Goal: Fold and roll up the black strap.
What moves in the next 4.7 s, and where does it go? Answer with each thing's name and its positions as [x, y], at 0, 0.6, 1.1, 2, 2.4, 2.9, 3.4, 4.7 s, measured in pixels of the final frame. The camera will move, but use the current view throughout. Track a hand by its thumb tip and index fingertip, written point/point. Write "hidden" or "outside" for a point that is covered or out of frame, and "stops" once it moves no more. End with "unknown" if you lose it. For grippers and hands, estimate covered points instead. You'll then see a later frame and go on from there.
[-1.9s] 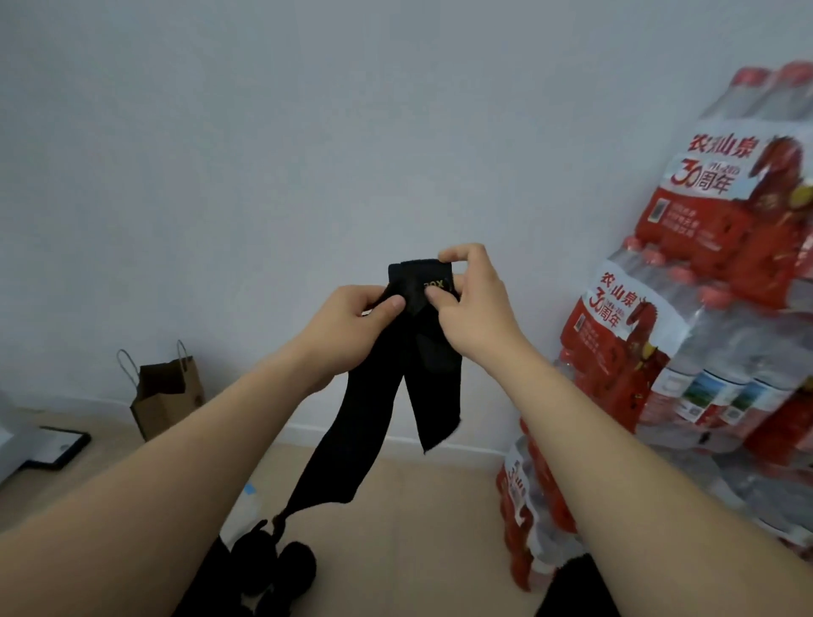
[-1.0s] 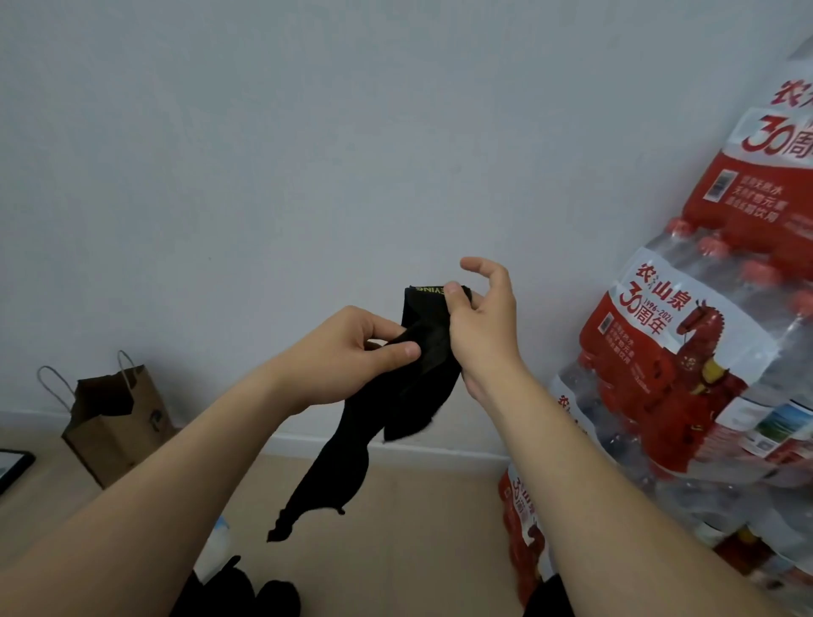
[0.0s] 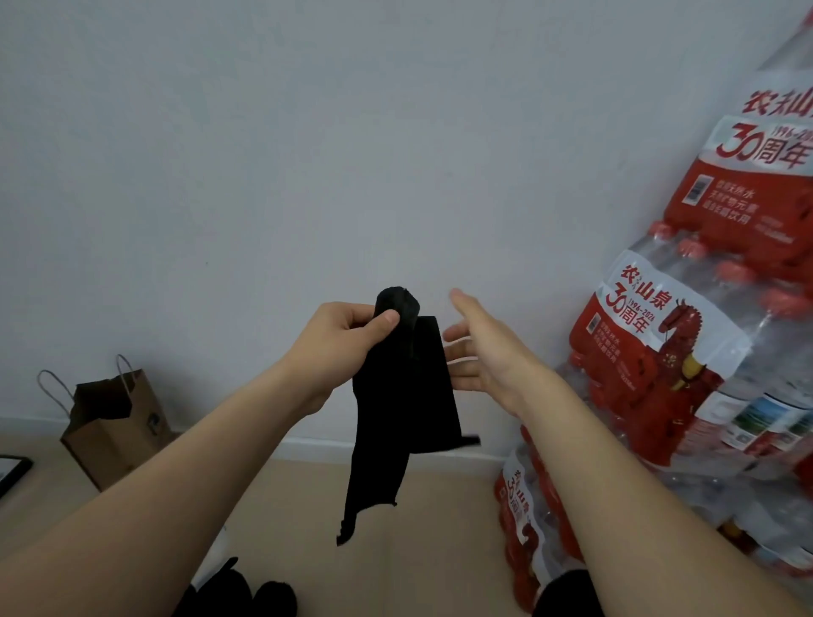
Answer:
black strap: [400, 388] [363, 395] [371, 402] [394, 400] [397, 408] [414, 413] [407, 416] [398, 416]
left hand: [391, 314]/[404, 337] [371, 321]/[380, 341] [377, 338]/[387, 359] [393, 340]/[407, 354] [389, 355]/[396, 356] [372, 342]/[373, 343] [372, 358]/[369, 361] [373, 390]/[372, 397]
right hand: [447, 299]/[437, 342] [450, 308]/[464, 347] [443, 316]/[438, 315] [397, 343]/[409, 334] [387, 361]/[395, 379] [383, 354]/[396, 375] [384, 334]/[397, 366] [432, 396]/[423, 415]

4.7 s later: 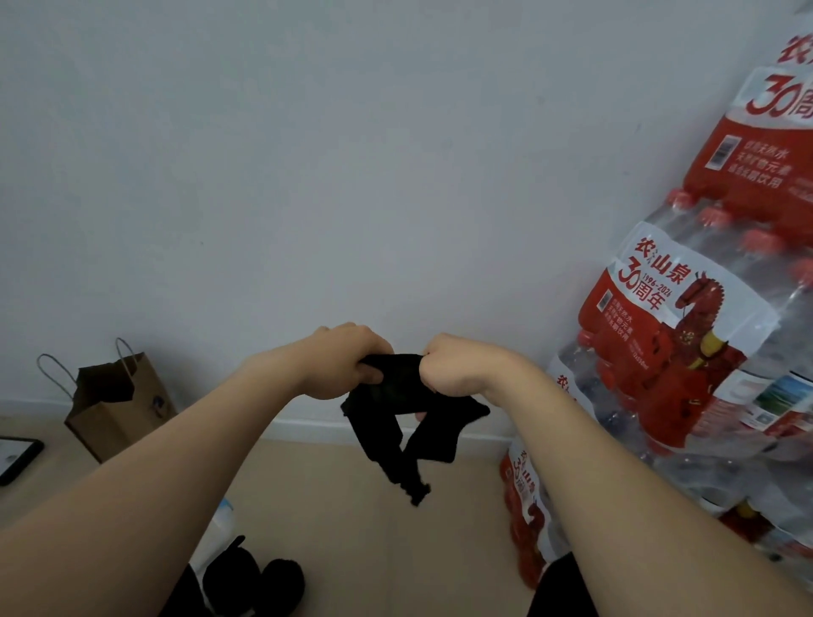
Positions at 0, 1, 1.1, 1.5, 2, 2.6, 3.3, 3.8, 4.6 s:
black strap: [400, 397] [434, 350] [427, 375] [413, 376] [399, 362] [392, 359] [375, 329] [368, 317] [383, 339]
left hand: [374, 371]/[373, 378] [406, 409]/[378, 401] [426, 400]/[383, 390] [409, 337]/[417, 324] [384, 322]/[389, 324] [377, 297]/[367, 265] [362, 260]/[372, 239] [358, 229]/[370, 228] [358, 261]/[366, 256]
right hand: [435, 377]/[425, 396] [450, 327]/[438, 294] [449, 318]/[444, 290] [417, 319]/[408, 323] [402, 319]/[389, 333] [389, 300]/[377, 284] [398, 248]/[399, 234] [386, 230]/[390, 230] [386, 255]/[390, 262]

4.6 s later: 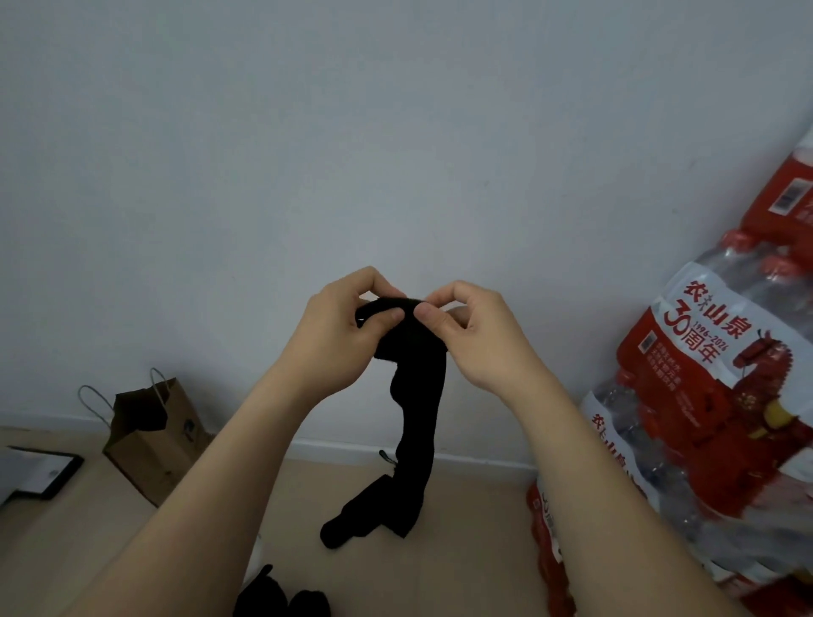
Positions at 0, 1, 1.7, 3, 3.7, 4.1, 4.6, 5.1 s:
black strap: [417, 394] [402, 430] [402, 435] [395, 403] [401, 415] [393, 424] [396, 417] [400, 409]
left hand: [390, 312]/[399, 310] [384, 313]/[393, 307] [386, 332]/[381, 298] [378, 307]/[382, 291] [386, 292]/[387, 281] [373, 283]/[386, 293] [377, 300]/[392, 299] [380, 303]/[391, 300]
right hand: [419, 306]/[423, 312] [407, 314]/[412, 306] [402, 314]/[401, 304] [399, 307]/[403, 282] [416, 289]/[405, 295] [405, 292]/[398, 293] [403, 300]/[397, 286] [400, 306]/[404, 287]

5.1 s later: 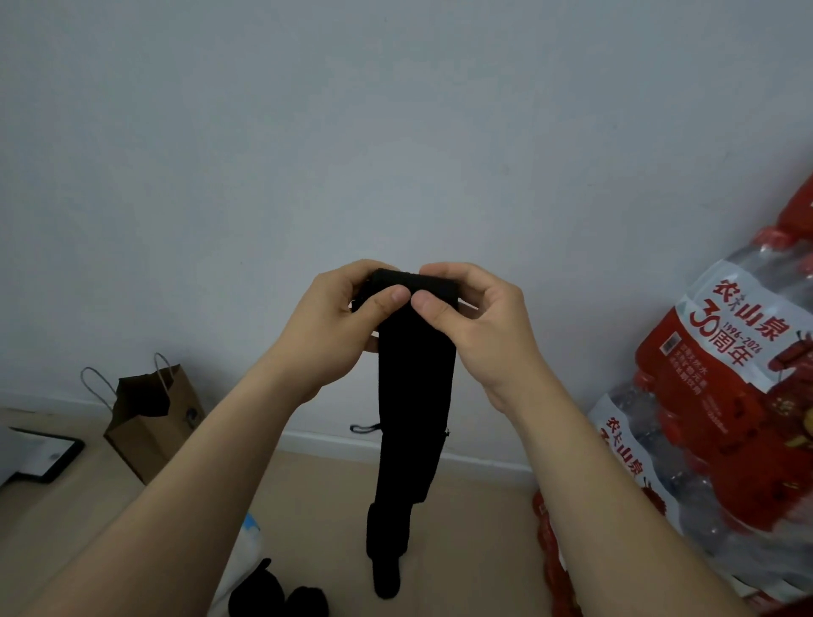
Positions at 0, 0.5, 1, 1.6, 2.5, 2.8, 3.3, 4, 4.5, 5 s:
black strap: [413, 401] [406, 401] [416, 390] [407, 396] [399, 404] [407, 391] [398, 403] [406, 371] [406, 401] [457, 398]
left hand: [395, 290]/[407, 287] [394, 283]/[402, 293] [402, 286]/[417, 279] [396, 290]/[406, 284] [407, 288]/[411, 308] [397, 294]/[401, 280] [412, 315]/[406, 283] [400, 319]/[409, 292] [385, 310]/[376, 280] [406, 340]/[421, 329]
right hand: [417, 292]/[421, 273] [415, 293]/[413, 273] [422, 296]/[427, 267] [443, 276]/[416, 282] [416, 313]/[409, 286] [415, 326]/[407, 327] [421, 318]/[398, 319] [414, 328]/[420, 287] [409, 350]/[398, 361] [448, 317]/[421, 329]

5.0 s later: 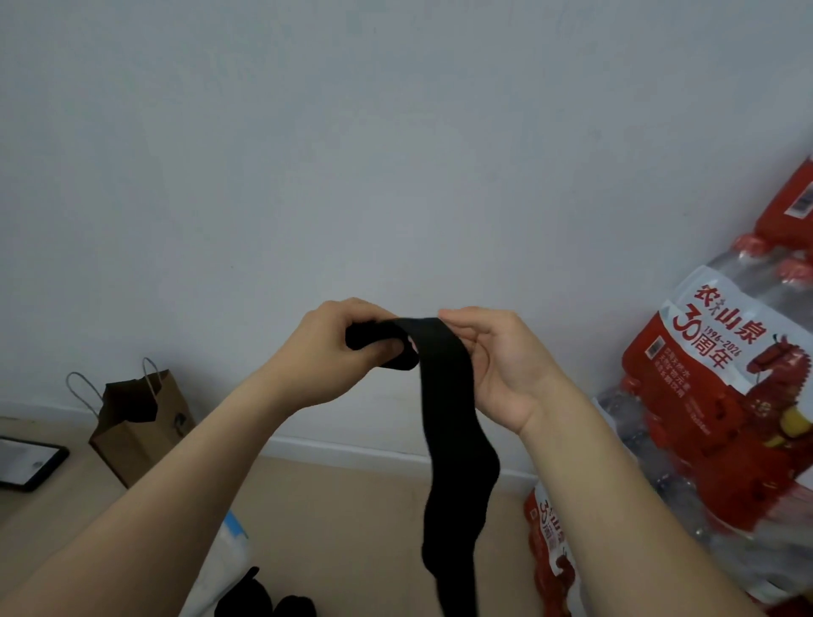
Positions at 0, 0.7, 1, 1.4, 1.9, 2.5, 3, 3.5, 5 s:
black strap: [445, 401] [391, 360] [392, 351] [393, 364] [420, 386] [407, 383] [401, 363] [422, 326] [415, 330]
left hand: [394, 343]/[409, 332] [391, 346]/[394, 326] [381, 318]/[366, 288] [420, 333]/[398, 308] [382, 297]/[393, 295] [403, 302]/[412, 289] [390, 322]/[379, 286] [416, 331]/[423, 323] [427, 319]/[406, 322]
right hand: [436, 321]/[409, 332] [427, 328]/[427, 330] [381, 372]/[393, 323] [397, 358]/[403, 329] [430, 348]/[409, 352] [406, 326]/[419, 313] [400, 330]/[420, 306] [435, 307]/[439, 324] [433, 303]/[425, 315]

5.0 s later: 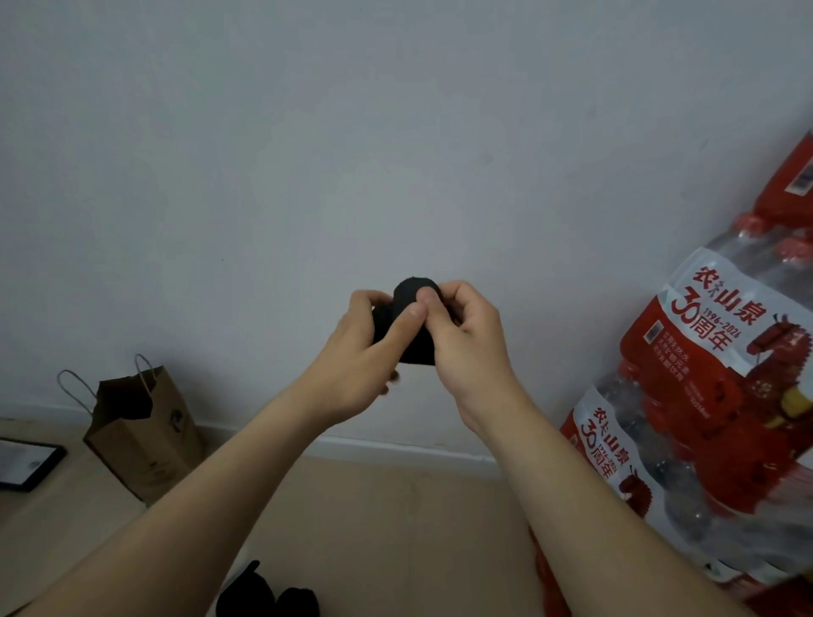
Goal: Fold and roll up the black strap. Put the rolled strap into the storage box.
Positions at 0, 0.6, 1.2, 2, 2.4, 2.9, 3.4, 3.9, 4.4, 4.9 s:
black strap: [409, 318] [380, 316] [293, 379] [245, 527] outside outside stops
clear storage box with blue-handled lid: [227, 560] [227, 560] [227, 560] [227, 560] [165, 575] [190, 538] [390, 525] outside outside outside
left hand: [421, 306]/[401, 310] [381, 308]/[384, 298] [289, 349]/[280, 353] [154, 608]/[152, 615] outside outside [273, 611]/[249, 601] outside outside outside
right hand: [427, 291]/[419, 303] [403, 285]/[409, 295] [311, 358]/[300, 346] [240, 579]/[248, 507] outside outside/[339, 611] [453, 537]/[464, 548] outside outside outside

